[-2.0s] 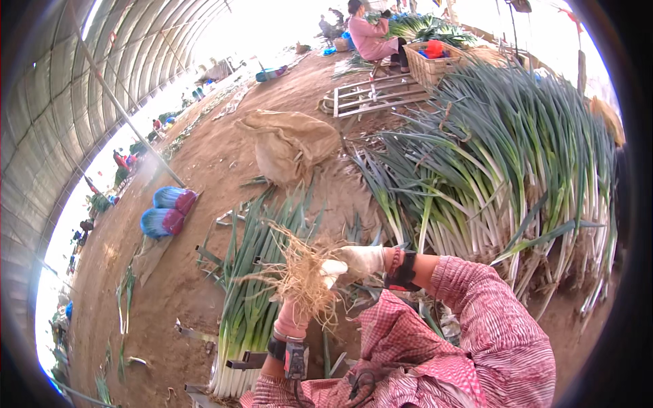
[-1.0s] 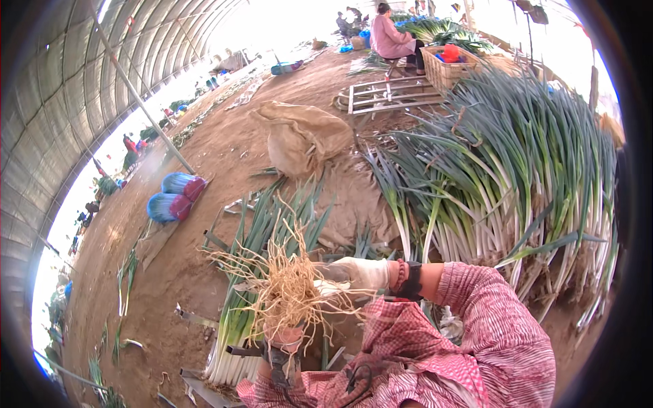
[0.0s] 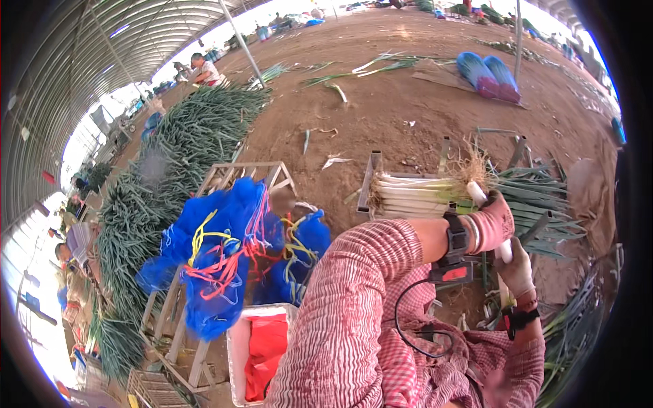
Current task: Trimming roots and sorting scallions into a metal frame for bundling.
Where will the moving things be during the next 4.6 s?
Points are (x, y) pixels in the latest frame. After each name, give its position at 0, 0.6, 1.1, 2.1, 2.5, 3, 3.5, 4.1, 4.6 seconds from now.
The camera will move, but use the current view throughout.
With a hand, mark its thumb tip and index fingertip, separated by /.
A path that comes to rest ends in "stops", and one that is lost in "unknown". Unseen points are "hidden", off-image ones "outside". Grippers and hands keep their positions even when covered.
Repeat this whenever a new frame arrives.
bunch of scallions: (504, 260) (510, 252) (580, 191) (455, 215) (453, 216) (454, 204) (462, 194) (451, 224) (442, 218)
left hand: (488, 230)/(487, 224) (496, 168)/(480, 162) (509, 127)/(511, 125) (381, 213)/(385, 208) (382, 216)/(384, 211) (392, 200)/(389, 189) (402, 224)/(404, 214) (394, 234)/(394, 219) (385, 229)/(386, 216)
right hand: (498, 255)/(502, 240) (498, 259)/(503, 238) (565, 191)/(569, 168) (459, 215)/(463, 206) (459, 216)/(460, 208) (462, 208)/(464, 198) (476, 199)/(478, 187) (459, 226)/(458, 216) (459, 225)/(453, 214)

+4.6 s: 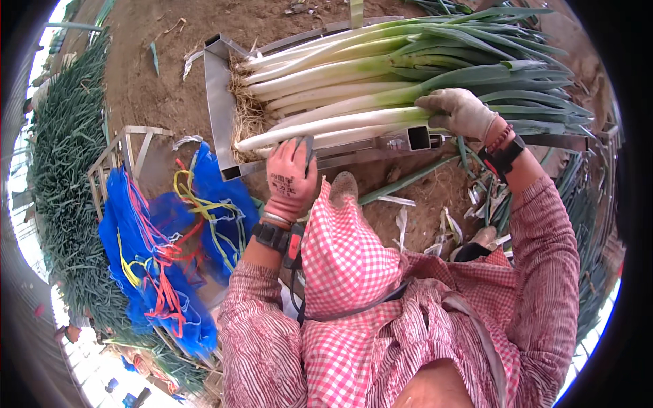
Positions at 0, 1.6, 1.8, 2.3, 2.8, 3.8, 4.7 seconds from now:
bunch of scallions: (398, 115) (407, 123) (415, 123) stops
left hand: (310, 160)/(301, 140) (303, 146)/(297, 125) (320, 106)/(314, 93) (353, 76)/(374, 96) (407, 107)/(420, 128) (452, 140)/(446, 148) (430, 110)/(428, 119)
right hand: (431, 123)/(415, 104) (449, 139)/(449, 116) (531, 144)/(545, 126) (544, 123)/(549, 110) (554, 134)/(557, 129) unknown

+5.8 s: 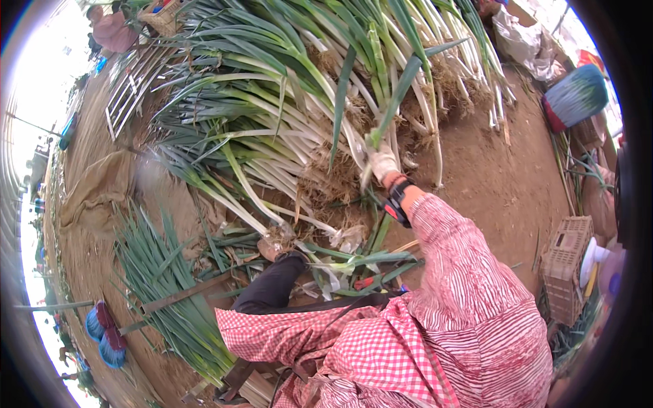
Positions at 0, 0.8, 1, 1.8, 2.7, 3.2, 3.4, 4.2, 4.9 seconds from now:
bunch of scallions: (332, 102) (315, 100) (301, 103) (263, 135) (236, 141) (237, 139) (229, 145) (239, 141) (246, 147)
left hand: (212, 375)/(213, 372) (218, 393)/(218, 391) (209, 401)/(204, 403) (279, 218)/(290, 212) (282, 245)/(289, 239) (289, 246)/(297, 237) (282, 252)/(292, 241) (289, 248)/(288, 235) (276, 247)/(282, 239)
right hand: (358, 145)/(359, 137) (331, 157)/(345, 150) (325, 163)/(329, 163) (292, 229)/(291, 228) (279, 218)/(281, 221) (292, 246)/(293, 242) (296, 222)/(297, 211) (297, 74)/(286, 78) (474, 134)/(476, 138)

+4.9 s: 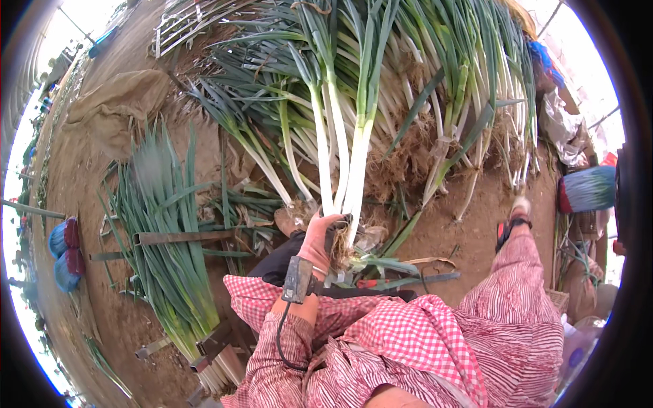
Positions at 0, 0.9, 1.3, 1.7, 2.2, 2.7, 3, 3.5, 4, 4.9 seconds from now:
bunch of scallions: (342, 107) (327, 119) (316, 121) (252, 172) (94, 338) (168, 330) (175, 337) (188, 332) (199, 328) hidden
left hand: (331, 214)/(338, 208) (335, 217)/(330, 205) (337, 231)/(325, 217) (276, 316)/(252, 287) (168, 403)/(145, 386) (239, 390)/(228, 380) (240, 392)/(231, 382) (235, 391)/(222, 387) (244, 371)/(219, 366) (243, 260)/(247, 252)
right hand: (508, 185)/(507, 189) (338, 161)/(337, 158) (317, 170)/(315, 169) (261, 161)/(238, 172) (86, 309)/(89, 310) (161, 337)/(159, 329) (165, 335)/(152, 328) (185, 333)/(173, 323) (180, 341)/(178, 333) (324, 147)/(330, 143)

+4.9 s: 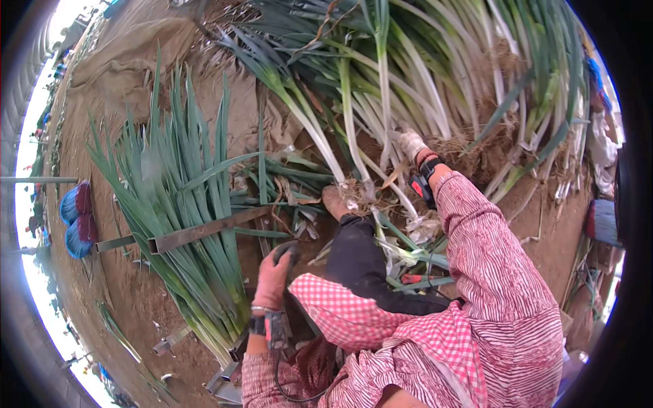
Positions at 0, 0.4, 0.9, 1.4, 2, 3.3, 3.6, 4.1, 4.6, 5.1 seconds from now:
bunch of scallions: (293, 104) (293, 104) (293, 109) (271, 107) (285, 116) (285, 116) (282, 114) (298, 120) (308, 124) (306, 123)
left hand: (285, 254)/(290, 244) (303, 239)/(307, 235) (312, 241)/(317, 239) (298, 192)/(308, 191) (316, 202)/(318, 201) (315, 207)/(321, 199) (317, 208)/(321, 201) (318, 208)/(323, 201) (326, 200)/(331, 197) (334, 202)/(329, 193)
right hand: (385, 130)/(389, 124) (355, 148)/(362, 142) (321, 169)/(331, 157) (304, 159)/(298, 167) (303, 161)/(298, 165) (350, 138)/(360, 124) (412, 111)/(423, 99) (351, 159)/(358, 158) (332, 197)/(332, 196) (329, 193)/(334, 190)

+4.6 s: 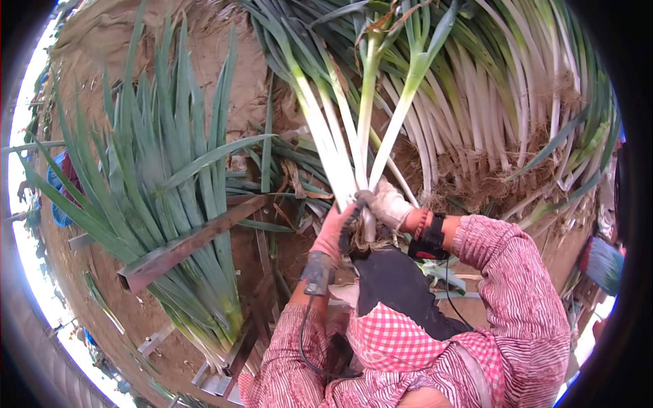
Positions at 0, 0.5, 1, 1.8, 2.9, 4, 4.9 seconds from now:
bunch of scallions: (342, 107) (339, 105) (339, 97) (300, 189) hidden (177, 330) (182, 342)
left hand: (347, 203)/(351, 198) (356, 205)/(349, 191) (360, 212)/(350, 195) (312, 325)/(287, 301) outside (239, 378)/(224, 363) (226, 373)/(222, 367)
right hand: (356, 201)/(353, 197) (353, 195)/(356, 190) (358, 143)/(352, 156) (316, 183)/(290, 196) unknown

